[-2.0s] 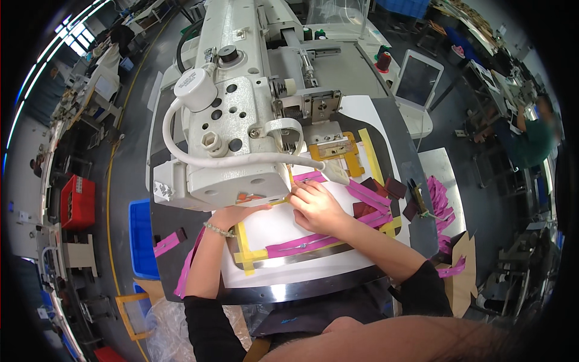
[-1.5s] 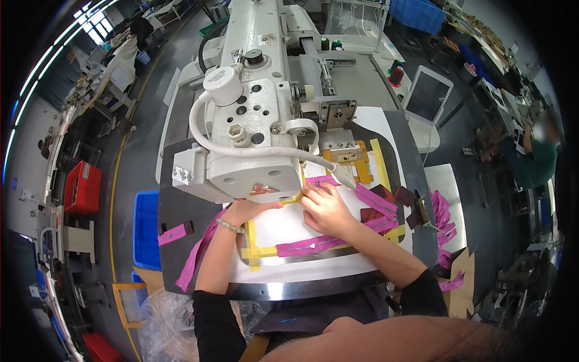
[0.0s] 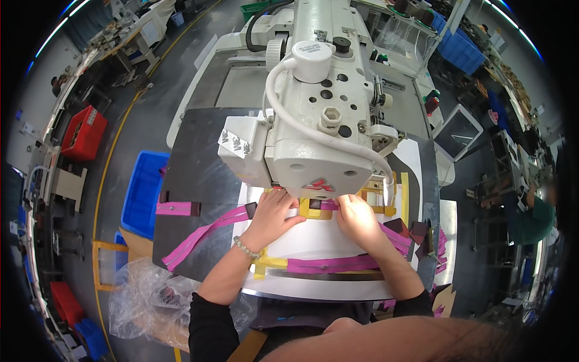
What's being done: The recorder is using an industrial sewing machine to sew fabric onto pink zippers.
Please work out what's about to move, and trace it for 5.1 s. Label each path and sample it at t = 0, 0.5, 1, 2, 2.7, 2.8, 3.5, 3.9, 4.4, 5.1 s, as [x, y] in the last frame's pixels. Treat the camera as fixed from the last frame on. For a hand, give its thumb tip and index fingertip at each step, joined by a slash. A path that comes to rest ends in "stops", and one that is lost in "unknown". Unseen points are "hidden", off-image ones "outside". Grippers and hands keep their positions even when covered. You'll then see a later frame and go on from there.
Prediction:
pink zipper with dark fabric end tabs: [391, 235] [394, 242] [360, 249] [349, 231] [295, 265] [295, 266] [297, 267] [294, 266] [295, 267] [292, 242]
left hand: [303, 220]/[294, 205] [305, 220]/[301, 203] [318, 234]/[323, 215] [313, 217]/[318, 196] [302, 239]/[309, 226] [299, 240]/[307, 223] [299, 235]/[308, 215] [297, 238]/[307, 217] [297, 247]/[307, 216] [250, 193]/[251, 182]
right hand: [336, 212]/[340, 200] [329, 209]/[333, 210] [363, 254]/[365, 258] [349, 227]/[356, 235] [304, 254]/[302, 253] [305, 251]/[304, 255] [306, 250]/[308, 254] [303, 253]/[309, 254] [305, 251]/[308, 253] [318, 264]/[321, 260]

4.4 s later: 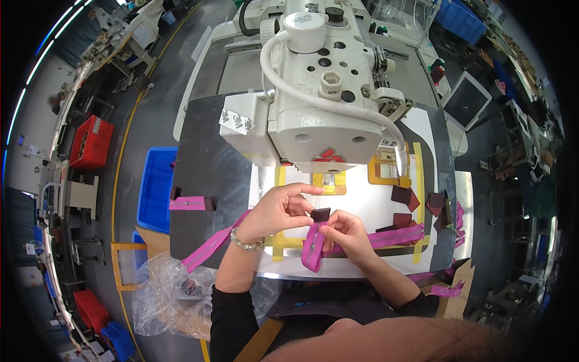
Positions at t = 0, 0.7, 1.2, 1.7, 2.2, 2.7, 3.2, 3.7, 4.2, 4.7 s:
pink zipper with dark fabric end tabs: [313, 246] [308, 221] [304, 228] [225, 207] stops
small maroon fabric square: hidden [401, 195] [401, 195] [400, 195] [363, 212] [349, 212] [339, 203] stops
pink zipper with dark fabric end tabs: [214, 242] [218, 230] [215, 236] stops
left hand: [313, 225]/[322, 193] [262, 175]/[262, 163] [279, 234]/[283, 228] [296, 219]/[286, 208] [347, 222]/[365, 212] [338, 226]/[346, 215] [337, 210]/[329, 210] [337, 208]/[327, 208] [339, 207]/[327, 209] [343, 209]/[336, 211]
right hand: [322, 229]/[326, 230] [337, 241]/[339, 237] [380, 237]/[385, 232] [395, 204]/[406, 190] [373, 212]/[376, 213] [355, 207]/[353, 209] [339, 217]/[337, 203] [340, 214]/[341, 209] [342, 212]/[342, 209] [345, 211]/[345, 210]

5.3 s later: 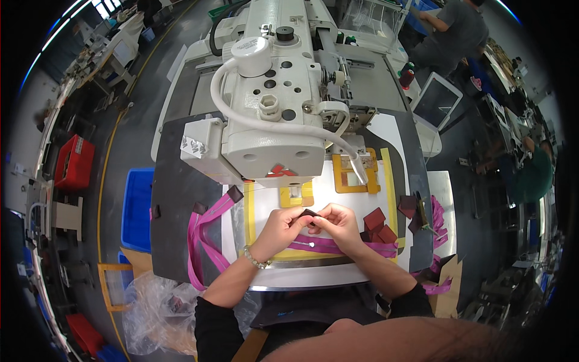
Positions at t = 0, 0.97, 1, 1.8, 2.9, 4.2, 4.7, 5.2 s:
small maroon fabric square: [308, 214] [310, 216] [310, 216] [306, 224] [299, 189] [301, 194] [303, 195] [296, 197]
left hand: [310, 218]/[308, 220] [312, 220]/[305, 226] [313, 220]/[305, 226] [307, 226]/[303, 229] [293, 209]/[294, 194] [295, 203]/[294, 200] [296, 198]/[290, 204] [290, 198]/[282, 206]
right hand: [314, 219]/[314, 219] [314, 225]/[314, 221] [314, 225]/[314, 222] [311, 227]/[313, 228] [305, 197]/[312, 194] [317, 213]/[305, 199] [318, 207]/[305, 196] [314, 206]/[305, 199]

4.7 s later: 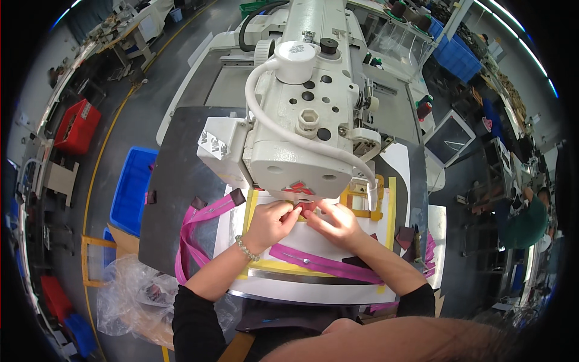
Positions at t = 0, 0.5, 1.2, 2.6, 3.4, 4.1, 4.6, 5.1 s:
small maroon fabric square: [306, 208] [298, 208] [300, 206] [297, 207] stops
left hand: [299, 210]/[291, 215] [292, 209]/[283, 216] [291, 206]/[286, 212] [294, 206]/[286, 213] [292, 208]/[288, 212] [284, 205]/[285, 203] stops
right hand: [318, 222]/[308, 210] [314, 221]/[307, 212] [313, 221]/[307, 211] [320, 219]/[313, 207] [315, 222]/[300, 212] [318, 221]/[310, 213] [320, 214]/[318, 207] [316, 270]/[325, 251]

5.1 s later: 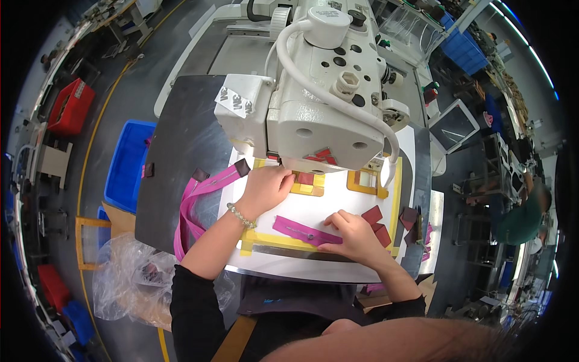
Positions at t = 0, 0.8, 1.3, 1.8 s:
pink zipper with silver slider: [322, 238] [334, 249] [366, 187] [358, 185]
left hand: [290, 178]/[288, 176] [297, 215]/[301, 215] [302, 192]/[311, 183] [304, 202]/[296, 200]
right hand: [320, 246]/[331, 227] [339, 260]/[342, 248] [379, 198]/[377, 182] [376, 196]/[376, 184]

